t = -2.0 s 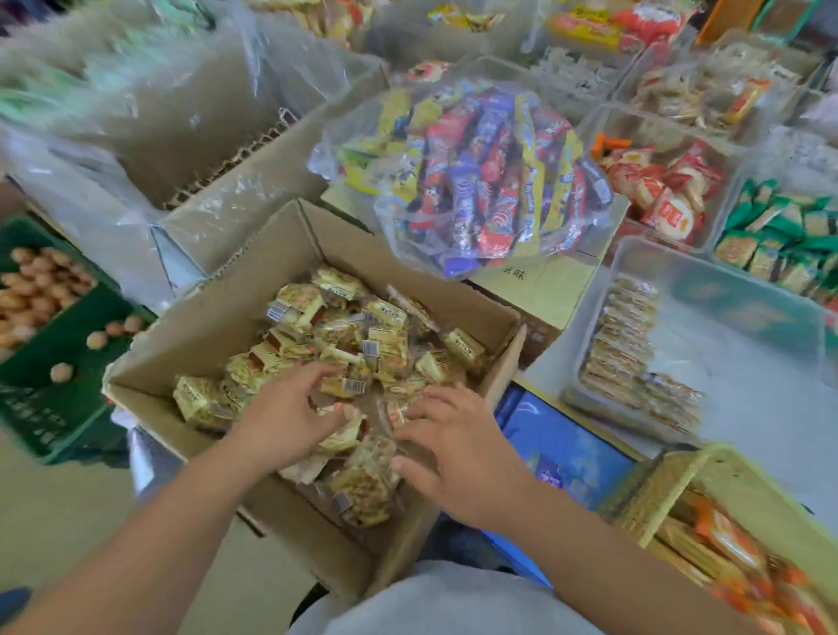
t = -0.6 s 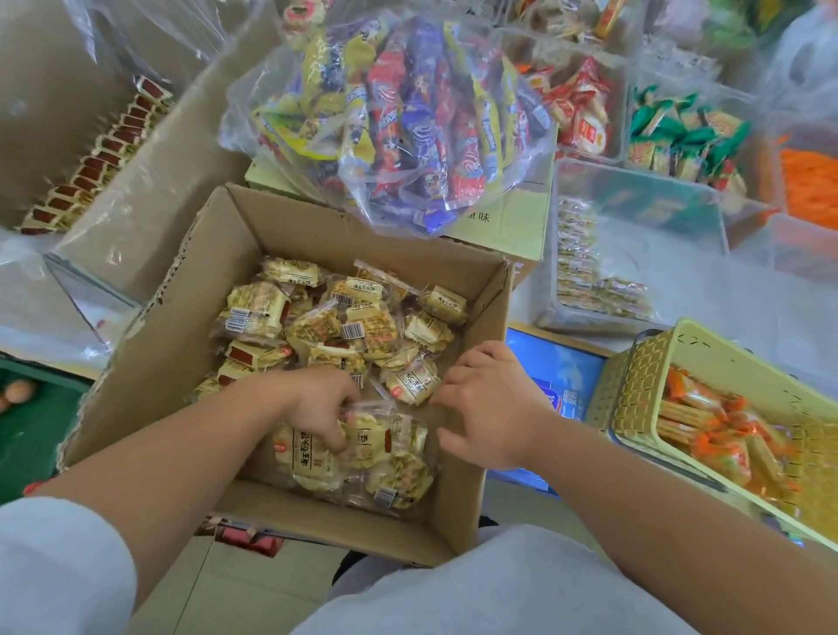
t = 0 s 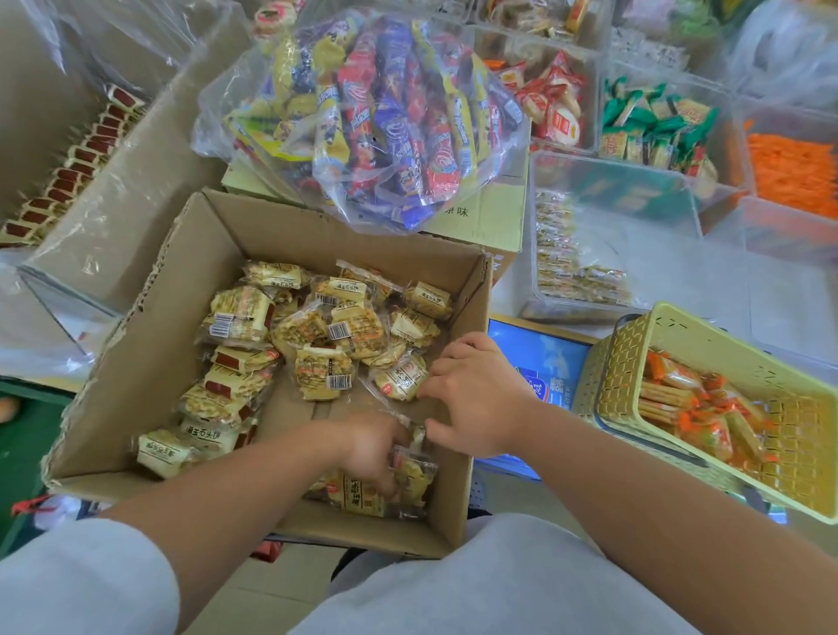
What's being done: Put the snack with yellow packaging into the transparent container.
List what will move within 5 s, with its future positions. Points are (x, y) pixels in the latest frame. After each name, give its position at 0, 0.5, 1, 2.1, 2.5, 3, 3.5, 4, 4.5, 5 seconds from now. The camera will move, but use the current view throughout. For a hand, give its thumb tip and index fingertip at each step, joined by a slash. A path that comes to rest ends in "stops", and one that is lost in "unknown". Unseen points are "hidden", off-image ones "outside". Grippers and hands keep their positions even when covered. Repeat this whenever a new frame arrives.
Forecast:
yellow wrapped cracker packet: (356, 492) (329, 461) (386, 386) (606, 298) (633, 231) (576, 281) (618, 256) stops
yellow wrapped cracker packet: (393, 461) (375, 410) (348, 311) (564, 252) (547, 276) (555, 279) (585, 265) (662, 246) (619, 233) (580, 259)
yellow wrapped cracker packet: hidden hidden (446, 332) (588, 283) (614, 274) (620, 274) (662, 261) (704, 211) (607, 255) (605, 256)
left hand: (402, 497)/(399, 454) (371, 435)/(366, 408) (363, 336)/(358, 325) (577, 254)/(565, 254) (550, 267)/(544, 269) (557, 274)/(549, 272) (598, 256)/(582, 257) (657, 252)/(658, 247) (547, 279)/(552, 274) (552, 281)/(551, 279)
right hand: (423, 419)/(432, 406) (419, 416)/(412, 382) (426, 412)/(429, 289) (679, 296)/(663, 260) (674, 221)/(658, 218) (600, 263)/(582, 261) (639, 236)/(622, 220) (665, 269)/(655, 229) (640, 236)/(618, 229) (592, 256)/(578, 248)

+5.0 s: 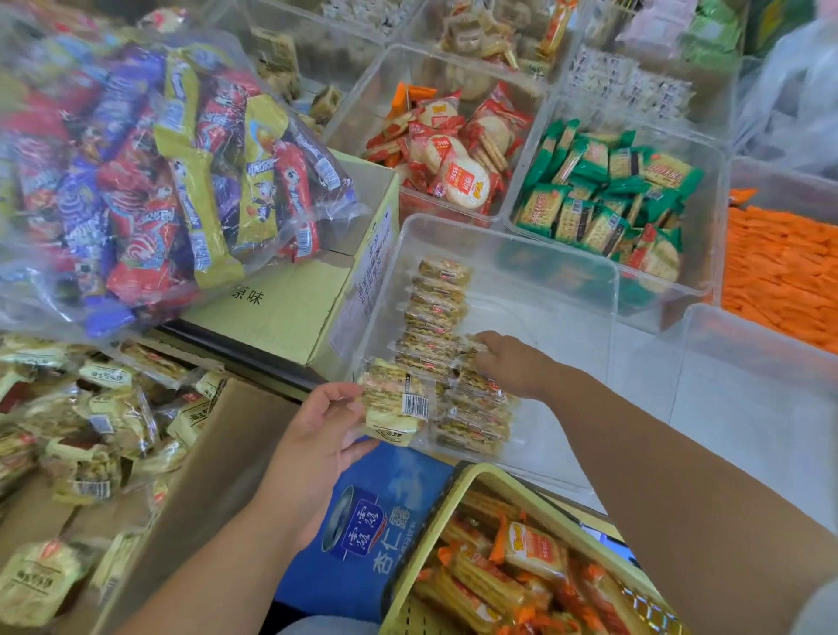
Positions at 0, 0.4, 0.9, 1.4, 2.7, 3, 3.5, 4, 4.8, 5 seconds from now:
yellow wrapped cracker packet: (471, 351) (482, 353) (497, 355) stops
yellow wrapped cracker packet: (394, 401) (398, 403) (431, 457) (497, 373) (480, 336) (495, 336) stops
left hand: (358, 406)/(364, 399) (346, 411)/(357, 401) (394, 445)/(408, 449) (357, 366)/(373, 383) (394, 432)/(352, 357) (299, 500)/(298, 481) outside outside (30, 412)/(24, 433) (34, 420)/(30, 436)
right hand: (478, 354)/(476, 335) (427, 434)/(431, 347) (465, 454)/(451, 461) (499, 398)/(498, 363) (460, 344)/(478, 311) (334, 421)/(352, 371) (4, 614)/(104, 539) (28, 601)/(126, 546) stops

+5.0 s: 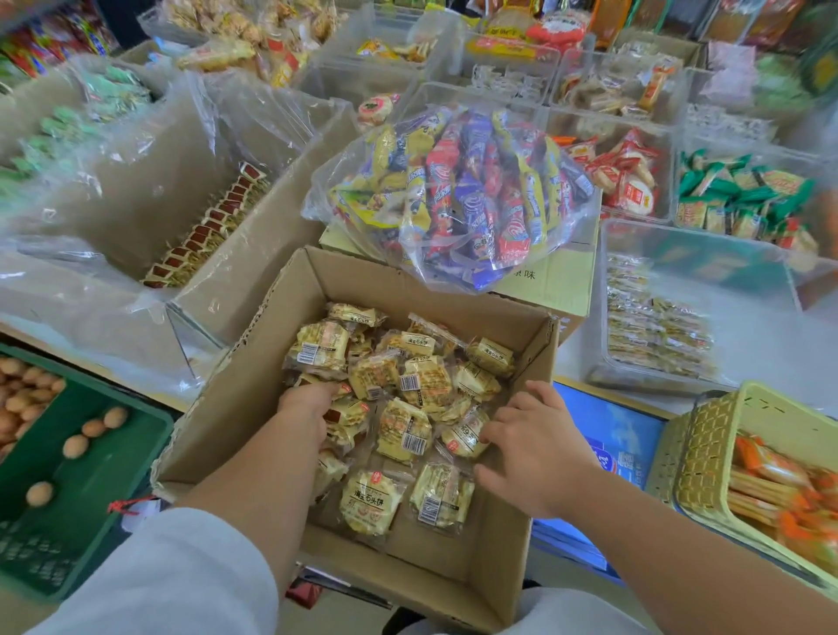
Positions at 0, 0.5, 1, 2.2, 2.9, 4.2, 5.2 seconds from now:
yellow wrapped cracker packet: hidden (310, 391) (591, 387) (737, 302) (698, 274) (689, 295) (689, 295)
yellow wrapped cracker packet: hidden (351, 438) (613, 472) (729, 359) (651, 339) (681, 335) (655, 289)
yellow wrapped cracker packet: hidden (342, 475) hidden (701, 359) (626, 333) (675, 367) (637, 361)
left hand: (341, 382)/(325, 400) (324, 411)/(314, 398) (593, 407)/(579, 367) (727, 311)/(696, 315) (649, 339)/(634, 302) (693, 310)/(644, 311) (620, 341)/(615, 329)
right hand: (471, 463)/(489, 449) (465, 463)/(462, 422) (592, 468)/(561, 364) (731, 296)/(720, 283) (692, 274)/(696, 278) (710, 357)/(679, 307) (671, 289)/(651, 283)

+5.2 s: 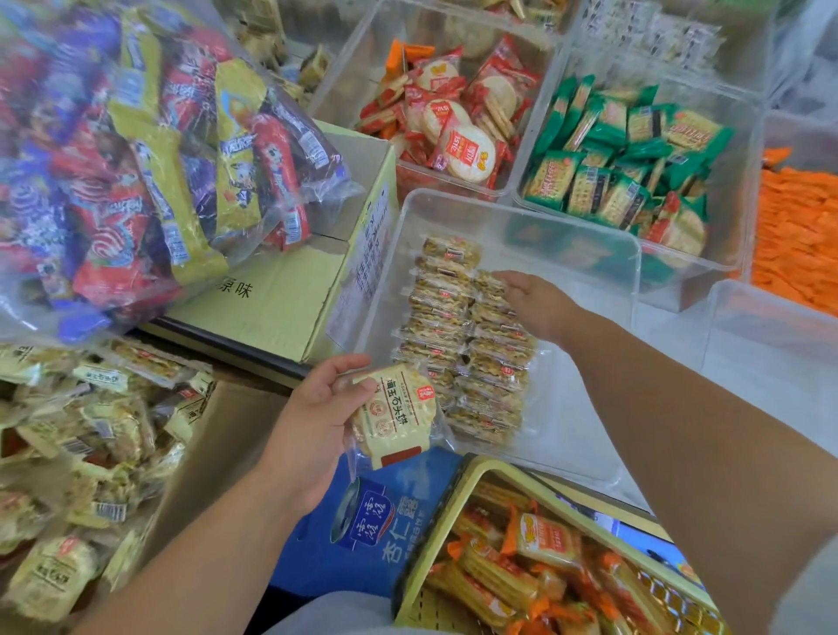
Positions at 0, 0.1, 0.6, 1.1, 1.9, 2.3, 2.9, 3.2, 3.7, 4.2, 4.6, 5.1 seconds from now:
yellow wrapped cracker packet: (393, 414) (393, 411) (418, 415) (538, 258) (502, 266) (511, 268) stops
left hand: (369, 388)/(373, 366) (368, 386)/(373, 365) (391, 360)/(414, 354) (421, 413)/(352, 334) (414, 417)/(349, 330) (388, 458)/(363, 386) outside outside outside outside/(26, 494) outside outside
right hand: (508, 287)/(494, 274) (511, 291)/(499, 271) (449, 430)/(426, 384) (553, 258)/(544, 244) (506, 273)/(519, 242) (419, 396)/(420, 371) outside/(38, 594) outside/(80, 592) (30, 616)/(96, 599) (24, 619)/(97, 599) (3, 626)/(77, 601) (131, 619)/(75, 615)

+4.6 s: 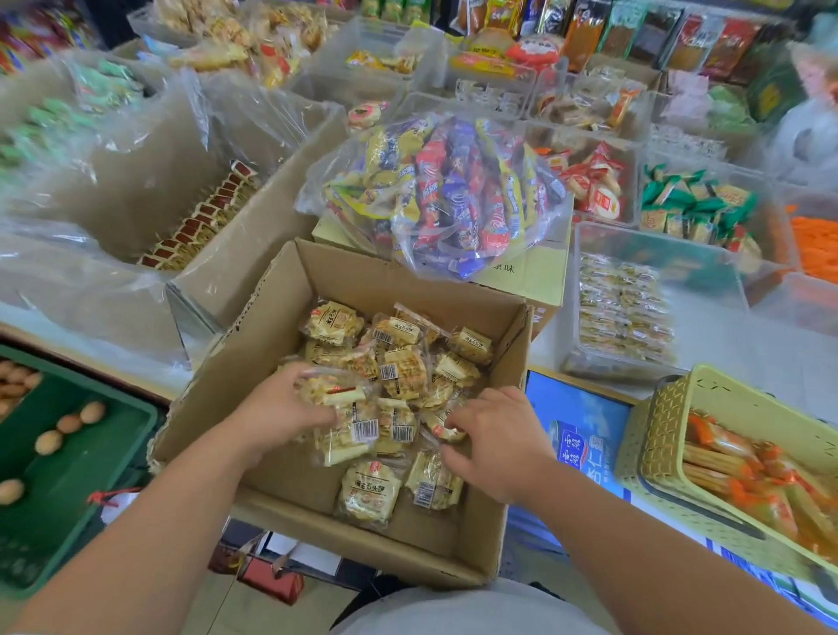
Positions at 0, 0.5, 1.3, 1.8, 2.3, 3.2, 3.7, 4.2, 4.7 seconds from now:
yellow wrapped cracker packet: (347, 429) (540, 385) (724, 336) (728, 336) (719, 366) (689, 381) stops
yellow wrapped cracker packet: (334, 390) (520, 372) (650, 389) (680, 361) (665, 355) (642, 364) (604, 331) (602, 326) (595, 329)
left hand: (342, 419)/(326, 377) (566, 396)/(503, 353) (670, 373)/(629, 367) (699, 342)/(660, 338) (681, 343)/(644, 334) (657, 351)/(621, 344) (614, 317)/(589, 306) (615, 312)/(587, 309) (601, 317)/(585, 309)
right hand: (439, 441)/(459, 442) (617, 357)/(573, 368) (768, 368)/(776, 341) (762, 355)/(787, 330) (762, 349)/(739, 348) (710, 375)/(729, 380) (694, 279)/(686, 288) (650, 302)/(651, 294) (668, 266)/(666, 266)

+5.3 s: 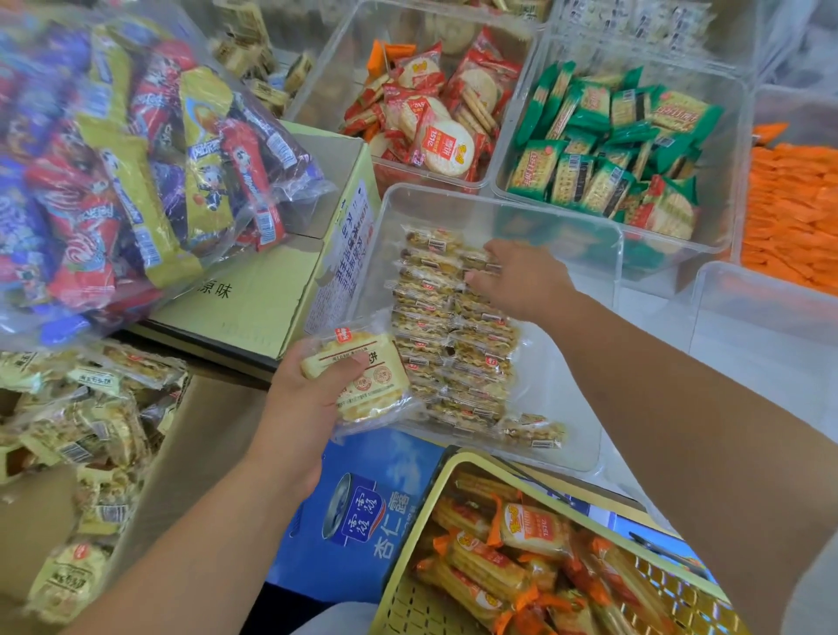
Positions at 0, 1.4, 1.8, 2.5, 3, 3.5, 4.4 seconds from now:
yellow wrapped cracker packet: (481, 262) (581, 256) (521, 231) (483, 249) (486, 243) stops
yellow wrapped cracker packet: (359, 376) (477, 290) (473, 319) (448, 309) (403, 316) stops
left hand: (368, 360)/(350, 338) (492, 256)/(484, 249) (506, 294)/(492, 279) (466, 287)/(463, 285) (399, 292)/(399, 293) (398, 295)/(389, 271) (397, 289)/(398, 286)
right hand: (468, 273)/(489, 249) (568, 263)/(591, 235) (526, 238)/(529, 234) (491, 256)/(490, 241) (506, 225)/(513, 265) (499, 229)/(512, 274) (518, 244)/(526, 248)

